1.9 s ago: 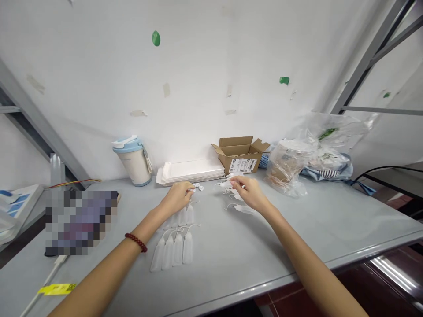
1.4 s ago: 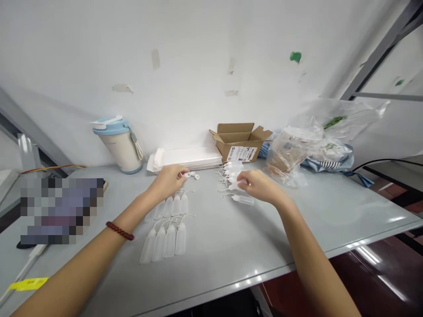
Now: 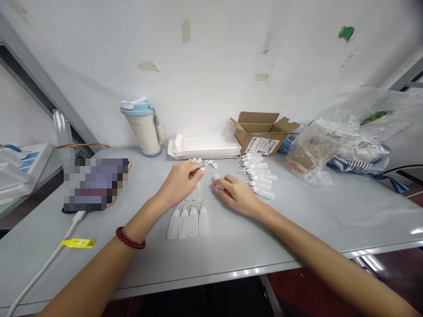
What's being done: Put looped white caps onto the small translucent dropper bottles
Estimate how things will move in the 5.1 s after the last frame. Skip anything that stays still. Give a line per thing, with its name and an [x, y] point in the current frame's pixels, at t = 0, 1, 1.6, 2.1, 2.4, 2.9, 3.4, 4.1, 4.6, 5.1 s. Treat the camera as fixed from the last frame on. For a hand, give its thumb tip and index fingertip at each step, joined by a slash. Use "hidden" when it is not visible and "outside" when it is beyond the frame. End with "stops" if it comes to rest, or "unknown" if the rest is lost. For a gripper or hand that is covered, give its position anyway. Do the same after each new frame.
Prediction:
translucent dropper bottle: [217, 181] [223, 185] [224, 183] [222, 184] [223, 183] [222, 185] [223, 186] [225, 185] [229, 186] [229, 181]
white looped cap: [202, 169] [215, 183] [217, 180] [214, 180] [215, 180] [214, 182] [216, 184] [218, 184] [220, 185] [220, 180]
left hand: [205, 171]/[208, 170] [216, 182]/[216, 189] [219, 180]/[219, 179] [220, 182]/[219, 181] [219, 179]/[214, 186] [219, 177]/[212, 193] [220, 184]/[221, 190] [222, 181]/[210, 197] [223, 187]/[223, 190] [225, 178]/[221, 192]
right hand: [218, 189]/[213, 187] [226, 187]/[226, 187] [226, 182]/[227, 181] [228, 181]/[229, 181] [229, 180]/[229, 180] [226, 185]/[227, 185] [227, 183]/[231, 183] [230, 178]/[233, 183] [231, 176]/[235, 182] [229, 181]/[225, 181]

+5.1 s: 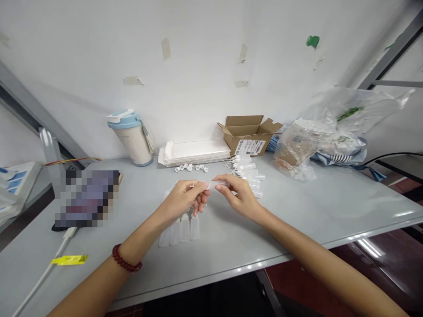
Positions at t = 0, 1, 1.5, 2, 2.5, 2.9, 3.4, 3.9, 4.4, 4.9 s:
translucent dropper bottle: [217, 185] [250, 162] [252, 165] hidden hidden hidden hidden hidden hidden hidden
translucent dropper bottle: [194, 228] [194, 228] [194, 228] [194, 228] [196, 223] [206, 191] [205, 191] [209, 189] stops
white looped cap: [208, 185] [241, 160] hidden hidden hidden hidden hidden hidden hidden hidden
white looped cap: hidden hidden hidden [178, 173] [194, 182] [196, 184] [199, 184] [201, 183] [203, 183] [203, 185]
left hand: [212, 183]/[210, 197] [179, 171]/[184, 169] [172, 175]/[173, 174] [182, 171]/[178, 168] [197, 178]/[192, 176] [198, 177]/[194, 177] [203, 182]/[200, 179] [204, 183]/[201, 181] [205, 183]/[205, 180] [208, 189]/[209, 185]
right hand: [216, 185]/[213, 185] [247, 163]/[243, 163] [251, 170]/[250, 168] [229, 174]/[226, 174] [198, 234]/[194, 229] [209, 204]/[203, 199] [213, 203]/[203, 204] [214, 187]/[215, 188] [215, 184]/[215, 184] [216, 182]/[215, 186]

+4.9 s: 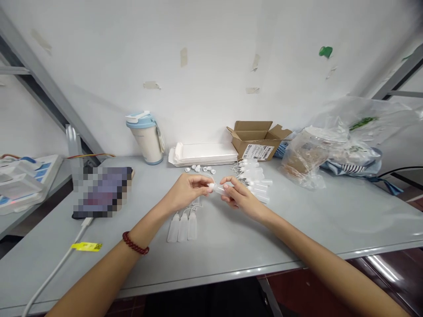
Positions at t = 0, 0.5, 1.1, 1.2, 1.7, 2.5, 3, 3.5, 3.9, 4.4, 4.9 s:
translucent dropper bottle: [220, 189] [222, 190] [223, 191] [224, 191] [227, 195] [227, 193] [228, 193] [230, 193] [229, 193] [228, 192] [248, 166]
white looped cap: [211, 186] [212, 188] [214, 187] [214, 188] [215, 189] [218, 189] [216, 189] [218, 189] [216, 189] [216, 189] [240, 163]
left hand: [216, 189]/[217, 185] [218, 189]/[218, 193] [218, 187]/[213, 197] [217, 188]/[216, 195] [219, 186]/[208, 204] [218, 188]/[211, 203] [219, 190]/[218, 199] [219, 190]/[211, 203] [218, 192]/[205, 200] [216, 185]/[214, 197] [181, 170]/[188, 170]
right hand: [224, 183]/[222, 187] [224, 184]/[222, 188] [225, 184]/[223, 187] [225, 183]/[223, 187] [225, 184]/[222, 189] [224, 186]/[226, 201] [224, 183]/[236, 197] [225, 182]/[237, 196] [225, 183]/[238, 196] [225, 181]/[237, 197] [247, 166]/[243, 163]

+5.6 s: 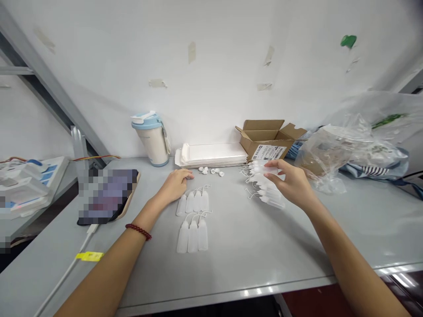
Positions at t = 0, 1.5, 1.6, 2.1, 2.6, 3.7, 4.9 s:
translucent dropper bottle: [203, 236] [203, 236] [203, 236] [203, 236] [213, 236] [226, 196] [238, 199]
white looped cap: hidden [189, 175] [191, 174] [203, 177] [207, 180] [224, 189] [228, 191]
left hand: [184, 178]/[194, 179] [193, 175]/[190, 175] [196, 175]/[190, 175] [209, 176]/[202, 177] [213, 180]/[206, 180] [228, 184]/[223, 185] [230, 194]/[227, 175]
right hand: [266, 173]/[265, 169] [268, 186]/[268, 184] [268, 187]/[269, 184] [214, 246]/[204, 229] [211, 260]/[205, 239] [226, 207]/[228, 207] [236, 193]/[240, 195]

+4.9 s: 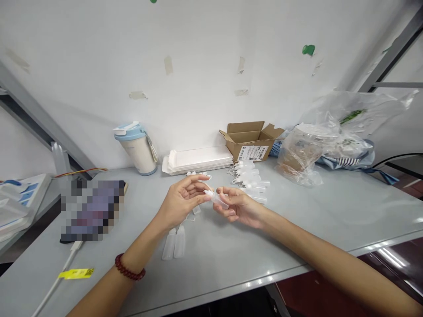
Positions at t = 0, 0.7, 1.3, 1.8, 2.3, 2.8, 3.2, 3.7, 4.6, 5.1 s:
translucent dropper bottle: [220, 200] [218, 199] [219, 199] [219, 203] [214, 195] [214, 190] [212, 198] [221, 194] [253, 179] hidden
white looped cap: [211, 194] [210, 194] [211, 194] [212, 199] [206, 193] [207, 188] [204, 197] [212, 193] [241, 179] hidden
white looped cap: hidden hidden hidden hidden hidden hidden hidden hidden [210, 176] [205, 170]
left hand: [211, 196]/[210, 178] [212, 195]/[212, 179] [212, 194]/[209, 182] [211, 191]/[209, 185] [206, 188]/[200, 182] [208, 186]/[204, 182] [209, 187]/[205, 179] [214, 193]/[209, 180] [207, 178]/[215, 177] [207, 170]/[209, 168]
right hand: [218, 195]/[223, 196] [218, 193]/[225, 194] [218, 192]/[225, 195] [218, 191]/[223, 197] [215, 197]/[219, 191] [220, 191]/[228, 192] [220, 196]/[226, 197] [223, 185]/[230, 184] [255, 185]/[255, 182] [252, 178]/[258, 176]

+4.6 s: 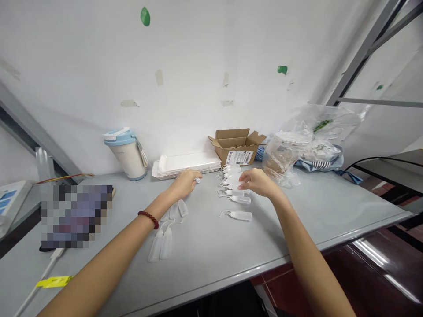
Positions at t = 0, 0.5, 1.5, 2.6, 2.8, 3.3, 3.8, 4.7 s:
translucent dropper bottle: [182, 209] [182, 209] [191, 191] [194, 192] [196, 191] [196, 190] stops
white looped cap: [198, 180] [192, 174] [180, 189] [186, 192] [188, 193] [189, 190] [189, 193] [186, 190]
left hand: [195, 182]/[203, 181] [194, 174]/[197, 173] [183, 191]/[183, 186] [190, 190]/[190, 197] [193, 195]/[192, 192] [190, 189]/[191, 201] [193, 190]/[192, 204] [191, 192]/[191, 199]
right hand: [239, 188]/[240, 185] [237, 182]/[242, 180] [196, 196]/[198, 196] [201, 184]/[203, 197] [201, 180]/[201, 193] [201, 178]/[201, 190] [200, 179]/[203, 194] [200, 184]/[202, 193]

